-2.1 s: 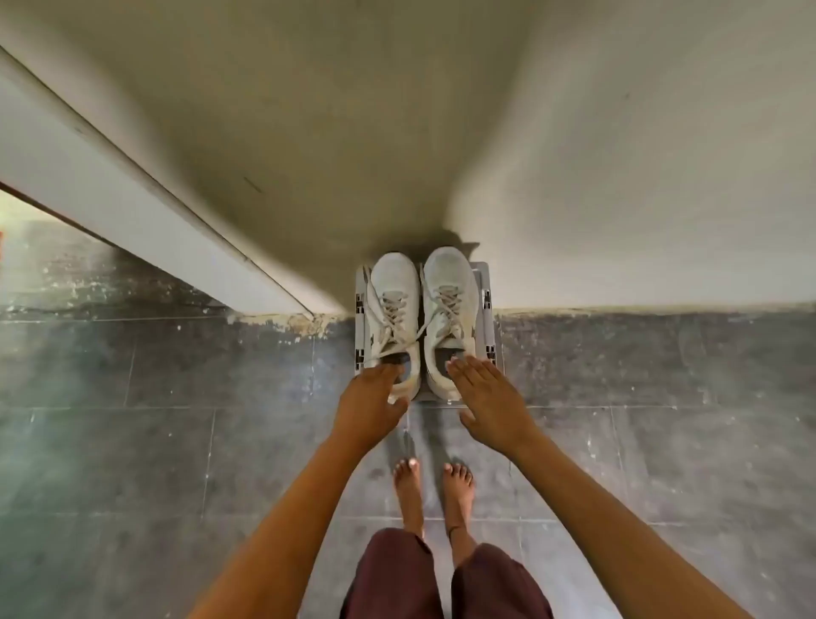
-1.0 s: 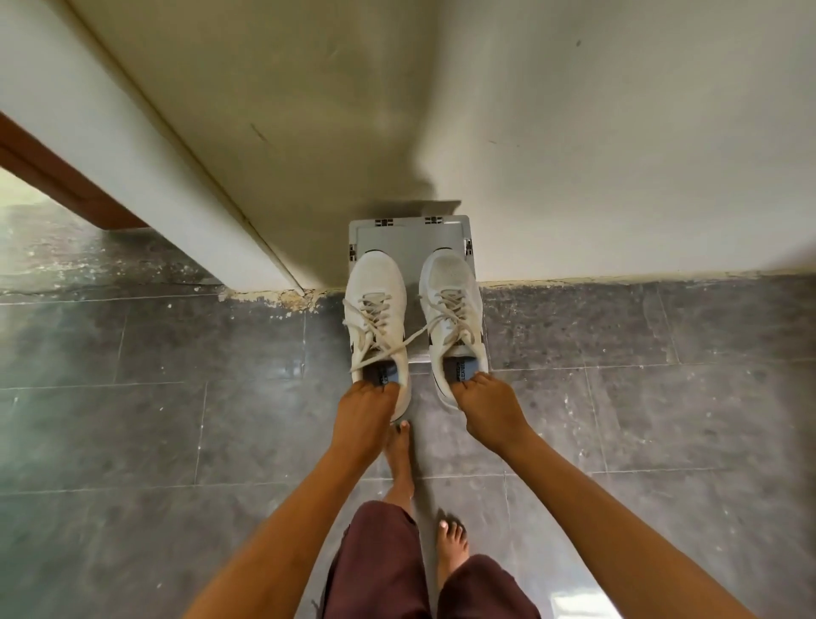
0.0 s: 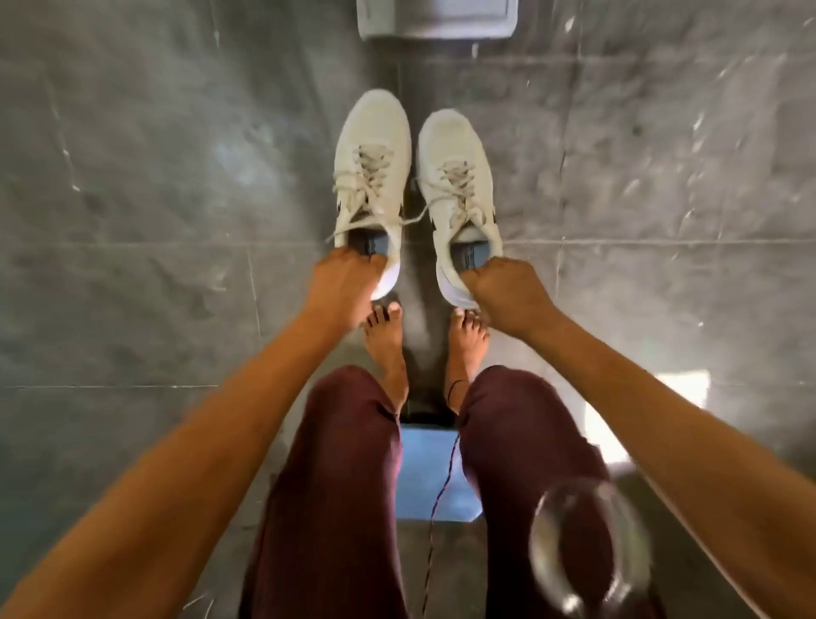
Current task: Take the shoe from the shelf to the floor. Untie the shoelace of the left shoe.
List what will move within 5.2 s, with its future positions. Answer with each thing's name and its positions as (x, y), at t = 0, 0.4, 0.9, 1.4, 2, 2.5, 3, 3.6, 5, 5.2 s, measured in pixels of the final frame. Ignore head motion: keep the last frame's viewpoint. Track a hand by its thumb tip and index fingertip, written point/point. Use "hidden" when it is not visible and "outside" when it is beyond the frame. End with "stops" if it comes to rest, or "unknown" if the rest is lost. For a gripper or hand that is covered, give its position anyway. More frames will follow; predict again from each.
white sneaker: (371, 189) (376, 187) (378, 209) (381, 245) (382, 205) (379, 217) stops
white sneaker: (458, 204) (441, 196) (439, 211) (438, 241) (440, 207) (437, 213) stops
beige shoelace: (369, 182) (374, 180) (375, 203) (375, 226) (376, 196) (374, 205) (377, 206) (376, 202) stops
left hand: (362, 282)/(373, 259) (368, 250)/(371, 237) (373, 270)/(380, 256) (376, 284)/(377, 254) (382, 257)/(390, 237) (363, 213)/(365, 203) (375, 227)/(365, 208) (356, 215)/(349, 212) (371, 220)/(371, 206) (371, 221)/(365, 212)
right hand: (487, 292)/(476, 283) (459, 265)/(452, 257) (444, 269)/(445, 259) (446, 290)/(434, 263) (428, 260)/(430, 245) (398, 233)/(393, 205) (391, 231)/(405, 232) (397, 221)/(398, 195) (390, 230)/(388, 189) (393, 228)/(392, 190)

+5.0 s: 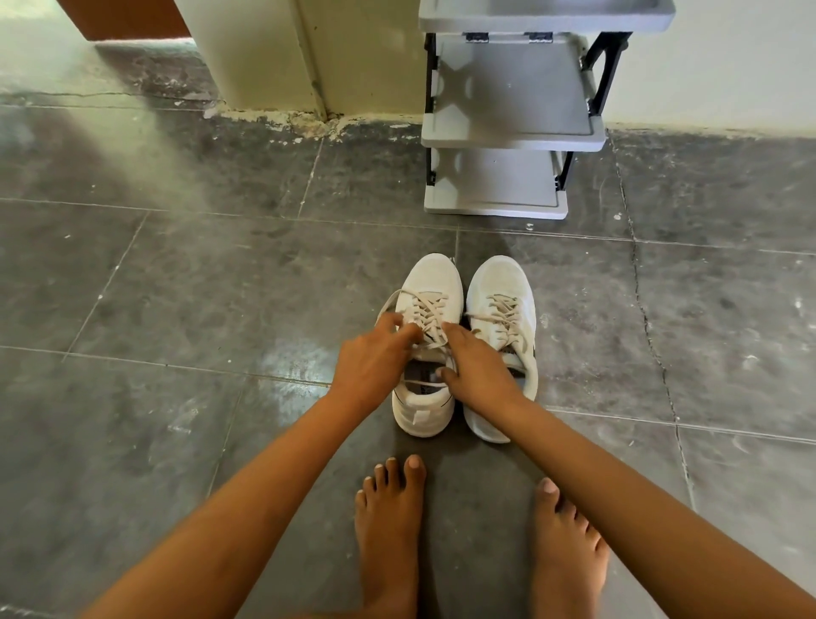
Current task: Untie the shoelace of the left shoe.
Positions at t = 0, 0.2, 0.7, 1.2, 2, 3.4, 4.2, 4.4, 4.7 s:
left hand: (415, 345)/(417, 331) (414, 348)/(408, 339) (419, 349)/(425, 337) (444, 325)/(448, 337) (452, 333)/(449, 332) (414, 319)/(409, 277) (406, 352)/(394, 338) stops
right hand: (437, 364)/(441, 314) (441, 362)/(444, 315) (443, 357)/(442, 314) (438, 358)/(430, 319) (440, 355)/(436, 321) (435, 354)/(439, 328) (434, 359)/(419, 331) (428, 338)/(421, 337) (442, 323)/(437, 296)

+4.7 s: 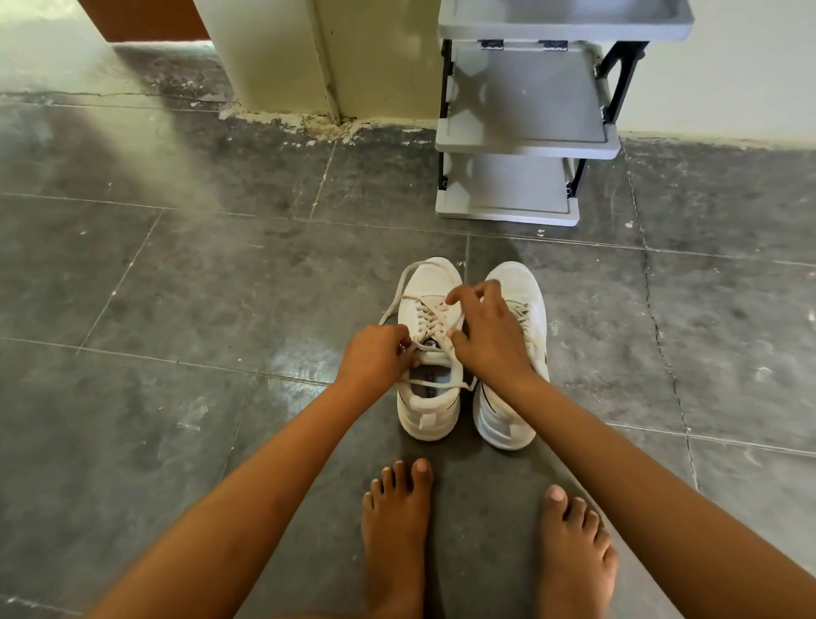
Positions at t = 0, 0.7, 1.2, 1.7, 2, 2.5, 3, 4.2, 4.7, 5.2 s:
beige shoelace: (430, 332) (427, 331) (419, 330) (425, 332) (429, 335) (434, 342) (427, 344) stops
left hand: (416, 352)/(405, 345) (419, 346)/(407, 351) (402, 345)/(394, 356) (416, 348)/(403, 356) (419, 350)/(410, 346) (420, 346)/(406, 361) stops
right hand: (454, 327)/(449, 300) (426, 345)/(430, 333) (405, 337)/(408, 335) (419, 335)/(422, 335) (442, 363)/(432, 340) (432, 363)/(435, 341) (421, 340)/(424, 338) (441, 358)/(444, 335) (430, 354)/(430, 347) (444, 356)/(462, 353)

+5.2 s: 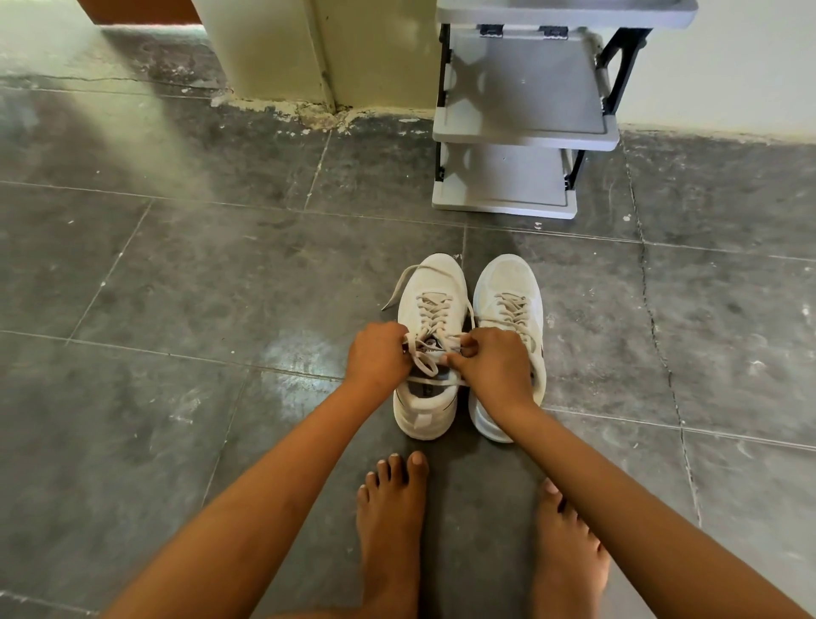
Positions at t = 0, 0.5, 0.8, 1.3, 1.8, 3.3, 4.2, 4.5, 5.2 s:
beige shoelace: (427, 341) (429, 341) (429, 340) (427, 341) (414, 339) (425, 330) (432, 325) (438, 318) (431, 310)
left hand: (404, 349)/(401, 355) (407, 351)/(402, 355) (404, 352)/(402, 355) (407, 352)/(404, 358) (397, 351)/(396, 360) (395, 339)/(391, 336) (422, 332)/(425, 324) (443, 311)/(442, 317) (434, 290)/(436, 295)
right hand: (441, 348)/(458, 346) (446, 343)/(452, 337) (448, 342)/(451, 345) (452, 353)/(446, 343) (425, 333)/(423, 333) (454, 344)/(451, 329) (452, 358)/(448, 317) stops

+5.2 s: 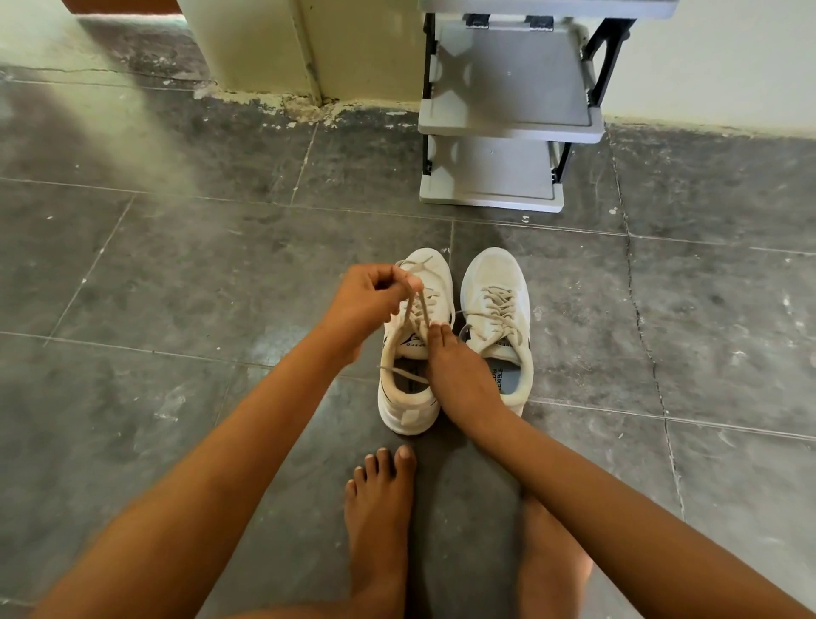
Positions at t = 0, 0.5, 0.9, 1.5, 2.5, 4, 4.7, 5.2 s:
beige shoelace: (417, 304) (434, 310) (427, 319) (423, 314) (417, 295) (407, 315) stops
left hand: (418, 284)/(421, 288) (429, 297)/(426, 302) (410, 331)/(417, 321) (410, 328)/(415, 321) (400, 269)/(383, 225) (396, 339)/(390, 334) stops
right hand: (434, 348)/(435, 314) (438, 349)/(434, 316) (433, 353)/(430, 316) (432, 347)/(429, 316) (428, 349)/(428, 325) (397, 320)/(397, 321) (416, 327)/(413, 314) (415, 340)/(416, 314)

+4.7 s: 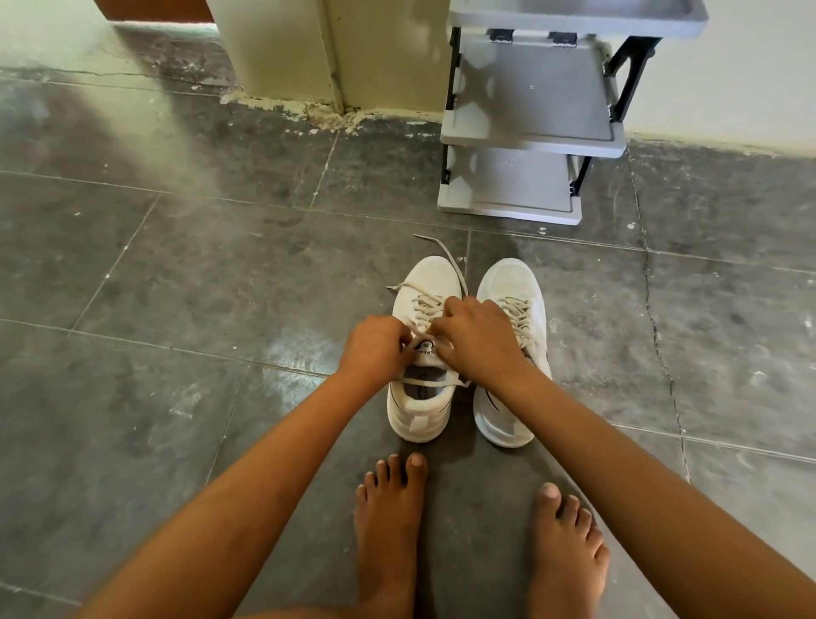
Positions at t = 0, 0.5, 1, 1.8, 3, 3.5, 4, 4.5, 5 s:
beige shoelace: (423, 325) (427, 326) (411, 311) (424, 326) (421, 327) (425, 330) (425, 330) (417, 322) (431, 326)
left hand: (414, 348)/(404, 346) (416, 349)/(407, 344) (407, 343)/(402, 343) (414, 345)/(408, 343) (420, 346)/(413, 348) (415, 349)/(410, 346) (418, 348)/(410, 349) (416, 349)/(410, 349) (404, 332)/(391, 342)
right hand: (433, 334)/(430, 321) (431, 347)/(433, 321) (402, 304)/(406, 304) (433, 348)/(432, 322) (426, 335)/(427, 324) (437, 340)/(458, 337) (444, 335)/(445, 327) (415, 295)/(409, 290) (458, 345)/(464, 303)

